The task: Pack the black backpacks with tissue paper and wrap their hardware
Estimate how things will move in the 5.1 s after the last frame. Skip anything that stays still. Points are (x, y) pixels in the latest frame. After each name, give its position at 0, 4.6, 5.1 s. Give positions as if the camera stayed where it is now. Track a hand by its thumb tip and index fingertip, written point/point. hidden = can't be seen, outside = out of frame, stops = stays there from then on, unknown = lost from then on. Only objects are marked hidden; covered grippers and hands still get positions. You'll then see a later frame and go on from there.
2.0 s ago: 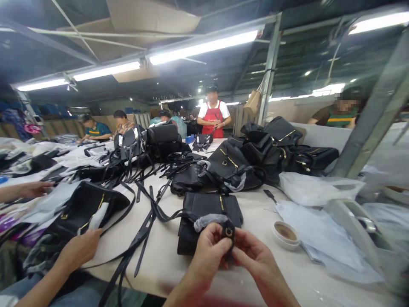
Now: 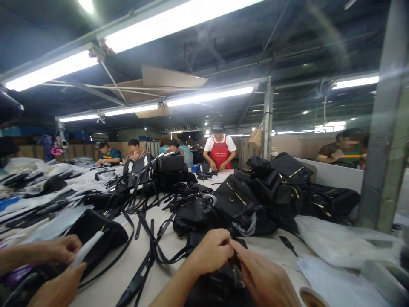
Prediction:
black backpack with gold zipper: (216, 280) (213, 257) (213, 257)
right hand: (247, 264)/(230, 246) outside/(313, 301) outside

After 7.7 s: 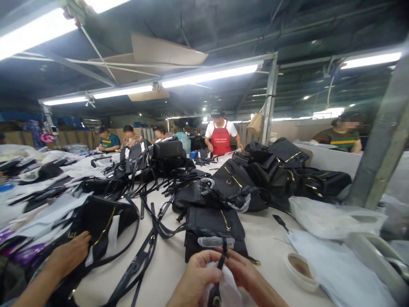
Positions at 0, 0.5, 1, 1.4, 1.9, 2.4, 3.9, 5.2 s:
black backpack with gold zipper: (215, 234) (211, 224) (219, 202) (217, 202) (220, 204) (220, 203) (219, 205) (218, 208)
white tissue paper sheet: (224, 286) (221, 193) (217, 179) (216, 183) (218, 186) (217, 186) (215, 184) (223, 186)
left hand: (220, 276)/(224, 260) (218, 183)/(219, 177) (213, 164)/(214, 166) (213, 174)/(208, 166) (215, 179)/(210, 166) (216, 180)/(212, 167) (219, 177)/(212, 170) (218, 181)/(218, 181)

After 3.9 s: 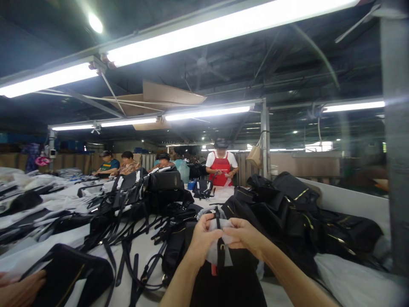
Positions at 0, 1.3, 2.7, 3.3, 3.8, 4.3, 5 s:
black backpack with gold zipper: (227, 280) (227, 287) (214, 277) (216, 280) (223, 284) (220, 274) (225, 278)
white tissue paper sheet: (220, 241) (230, 246) (239, 244) (238, 249) (235, 257) (230, 263) (218, 242)
left hand: (224, 232)/(215, 217) (224, 238)/(224, 237) (230, 224)/(228, 231) (234, 228)/(230, 234) (232, 236)/(230, 234) (229, 238)/(227, 232) (211, 235)/(216, 246)
right hand: (222, 231)/(222, 230) (227, 239)/(223, 220) (232, 257)/(232, 252) (231, 271)/(241, 252) (247, 276)/(236, 266) (238, 284)/(225, 272) (219, 228)/(229, 241)

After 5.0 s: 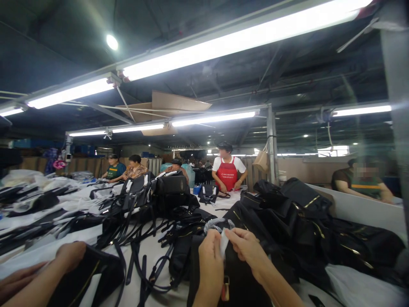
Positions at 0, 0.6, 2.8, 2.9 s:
black backpack with gold zipper: (230, 277) (233, 288) (245, 284) (246, 284)
white tissue paper sheet: (224, 243) (223, 241) (231, 261) (231, 261)
right hand: (224, 230)/(234, 243) (226, 235)/(229, 243) outside outside

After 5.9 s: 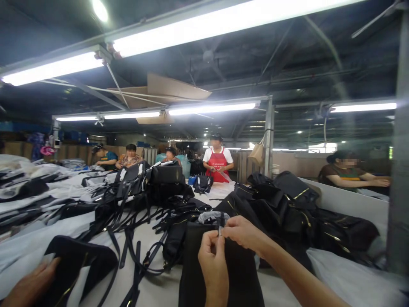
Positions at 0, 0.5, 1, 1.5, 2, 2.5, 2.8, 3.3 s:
black backpack with gold zipper: (227, 273) (227, 274) (228, 278) (228, 276) (226, 272) (229, 279) (231, 284) (231, 284)
white tissue paper sheet: (220, 234) (222, 252) (222, 259) (220, 259) (219, 258) (221, 264) (220, 264) (224, 253)
left hand: (223, 235)/(221, 235) (222, 234)/(222, 233) (223, 236)/(213, 241) (225, 238)/(214, 242) (223, 237)/(214, 242) (226, 240)/(218, 243) stops
right hand: (223, 234)/(229, 238) (223, 233)/(224, 235) (223, 230)/(220, 228) (220, 235)/(219, 230) (222, 218)/(219, 228) (218, 231)/(213, 226) (223, 220)/(215, 225) (223, 232)/(224, 235)

